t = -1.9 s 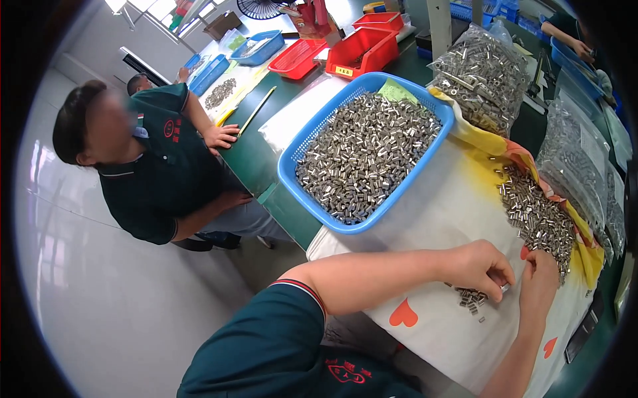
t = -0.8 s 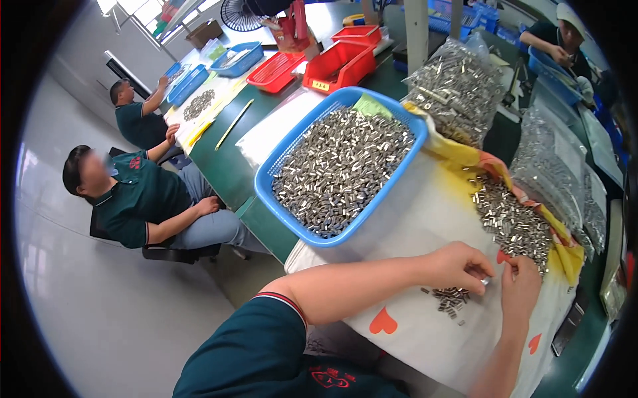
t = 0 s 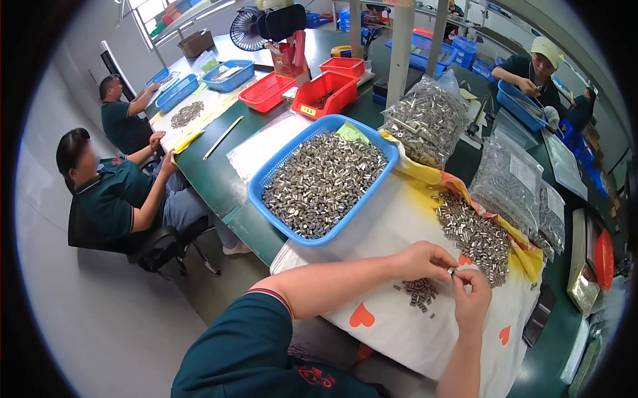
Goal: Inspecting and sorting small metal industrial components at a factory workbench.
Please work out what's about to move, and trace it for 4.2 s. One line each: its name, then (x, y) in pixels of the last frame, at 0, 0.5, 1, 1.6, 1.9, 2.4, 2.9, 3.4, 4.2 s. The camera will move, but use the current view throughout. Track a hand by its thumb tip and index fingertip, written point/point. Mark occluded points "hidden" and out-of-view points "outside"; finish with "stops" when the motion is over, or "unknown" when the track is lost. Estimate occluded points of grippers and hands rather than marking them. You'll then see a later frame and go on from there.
left hand: (446, 278)/(454, 266) (454, 282)/(461, 265) (442, 286)/(449, 275) (437, 286)/(446, 276) (439, 275)/(449, 264) (438, 282)/(448, 272) (439, 275)/(448, 265) (441, 276)/(449, 265) (439, 282)/(448, 271)
right hand: (455, 279)/(457, 276) (463, 282)/(464, 278) (463, 279)/(466, 273) (464, 265)/(466, 263) (454, 277)/(454, 271) (448, 282)/(453, 278) (461, 258)/(460, 257) (449, 281)/(452, 277) (466, 258)/(470, 259)

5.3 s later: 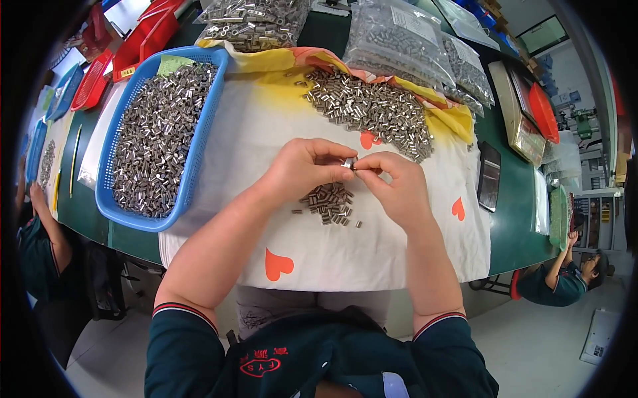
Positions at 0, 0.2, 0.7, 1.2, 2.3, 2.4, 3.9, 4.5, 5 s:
left hand: (348, 173)/(351, 156) (350, 180)/(353, 163) (350, 176)/(354, 161) (348, 173)/(352, 157) (348, 172)/(353, 154) (348, 172)/(353, 155) (349, 172)/(354, 156) (348, 180)/(353, 164) (351, 185)/(355, 168)
right hand: (360, 174)/(362, 167) (366, 160)/(370, 153) (371, 153)/(372, 151) (359, 171)/(363, 167) (363, 173)/(363, 166) (363, 174)/(363, 167) (369, 173)/(365, 167) (360, 177)/(362, 168) (383, 139)/(385, 134)

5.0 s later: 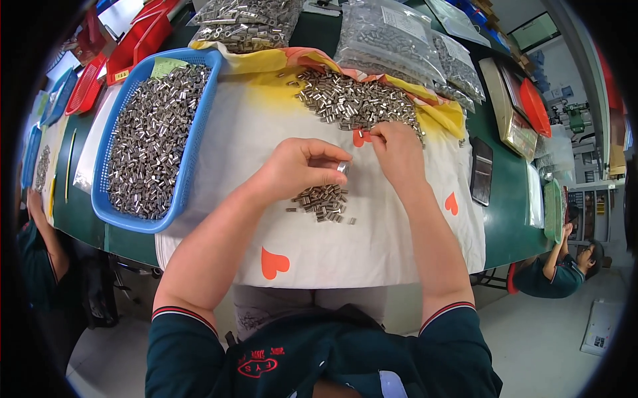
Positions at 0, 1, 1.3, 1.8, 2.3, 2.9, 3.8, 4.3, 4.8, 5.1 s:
shiny metal ring gauge: (342, 167) (343, 161) (343, 163) (342, 169) (341, 161) (342, 158) (339, 161) (343, 171) (346, 180) (346, 171)
left hand: (343, 182)/(348, 165) (340, 170)/(346, 151) (342, 174)/(347, 157) (339, 179)/(345, 162) (339, 169)/(345, 152) (336, 169)/(343, 152) (338, 170)/(342, 153) (342, 182)/(345, 164) (343, 187)/(349, 171) (341, 181)/(347, 165)
right hand: (375, 137)/(376, 132) (354, 171)/(355, 166) (353, 174)/(353, 167) (382, 147)/(385, 138) (361, 165)/(361, 161) (373, 208)/(371, 203) (350, 168)/(352, 161) (359, 222)/(355, 216) (362, 188)/(360, 181) (357, 183)/(357, 176)

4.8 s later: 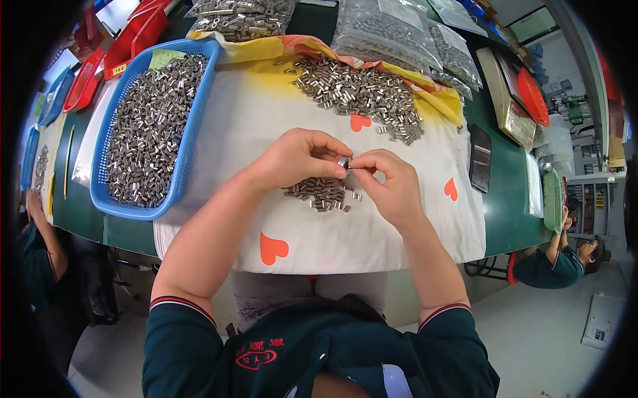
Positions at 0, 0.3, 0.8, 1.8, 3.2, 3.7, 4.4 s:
shiny metal ring gauge: (344, 164) (343, 156) (343, 165) (341, 154) (329, 162) (333, 156) (329, 172)
left hand: (341, 172)/(346, 156) (339, 165)/(345, 150) (341, 175)/(344, 159) (339, 164)/(342, 148) (329, 173)/(333, 153) (332, 167)/(337, 146) (328, 183)/(332, 161)
right hand: (360, 171)/(357, 165) (355, 167)/(355, 160) (355, 169)/(358, 163) (352, 162)/(352, 156) (364, 142)/(362, 139) (348, 165)/(348, 158) (392, 145)/(392, 141)

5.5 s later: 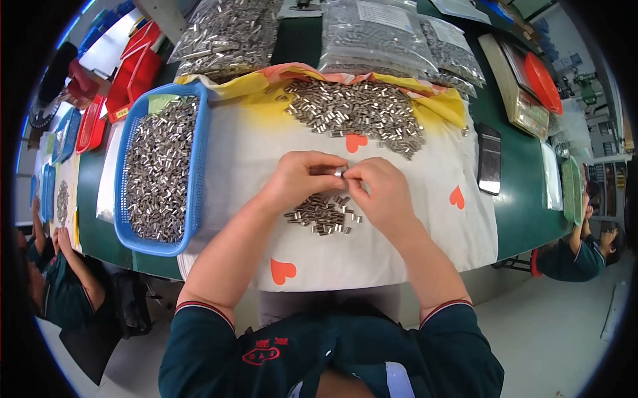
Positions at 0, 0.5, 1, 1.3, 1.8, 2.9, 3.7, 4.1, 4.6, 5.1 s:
shiny metal ring gauge: (340, 172) (321, 186) (330, 190) (330, 189) (331, 193) (334, 176) (335, 171) (342, 192) (337, 172) (338, 175)
left hand: (337, 182)/(341, 163) (320, 197)/(329, 178) (327, 201)/(334, 183) (323, 199)/(331, 182) (330, 205)/(335, 187) (333, 186)/(338, 168) (335, 182)/(337, 165) (337, 205)/(343, 185) (338, 184)/(340, 166) (337, 187)/(338, 168)
right hand: (352, 178)/(352, 174) (331, 194)/(340, 188) (468, 149)/(496, 138) (464, 147)/(495, 140) (468, 146)/(501, 138) (380, 162)/(378, 155) (344, 178)/(347, 171) (372, 155)/(376, 153) (357, 169)/(358, 165) (349, 182)/(351, 179)

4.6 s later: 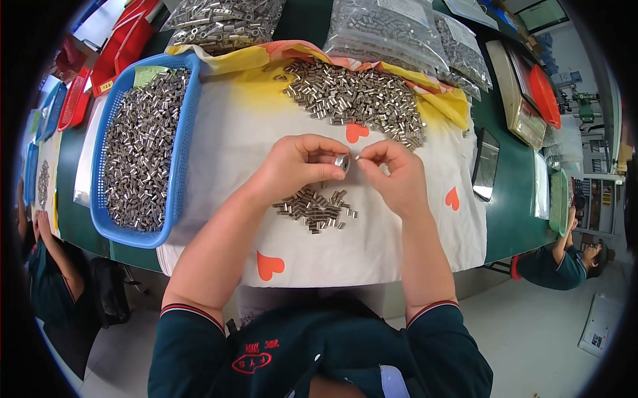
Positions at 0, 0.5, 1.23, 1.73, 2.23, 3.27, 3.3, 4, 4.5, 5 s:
shiny metal ring gauge: (342, 161) (342, 165) (342, 184) (341, 163) (339, 164) (339, 162) (340, 162) (344, 178) (341, 159) (340, 160)
left hand: (343, 174)/(345, 155) (340, 177)/(343, 157) (337, 195)/(344, 175) (340, 174)/(344, 156) (340, 176)/(343, 158) (340, 173)/(342, 154) (339, 173)/(342, 155) (342, 192)/(347, 170) (342, 169)/(345, 151) (340, 171)/(343, 151)
right hand: (364, 161)/(366, 156) (354, 173)/(357, 171) (391, 148)/(394, 145) (360, 169)/(360, 164) (352, 174)/(355, 169) (354, 171)/(354, 164) (352, 173)/(352, 165) (373, 129)/(375, 123) (369, 155)/(369, 152) (355, 168)/(353, 160)

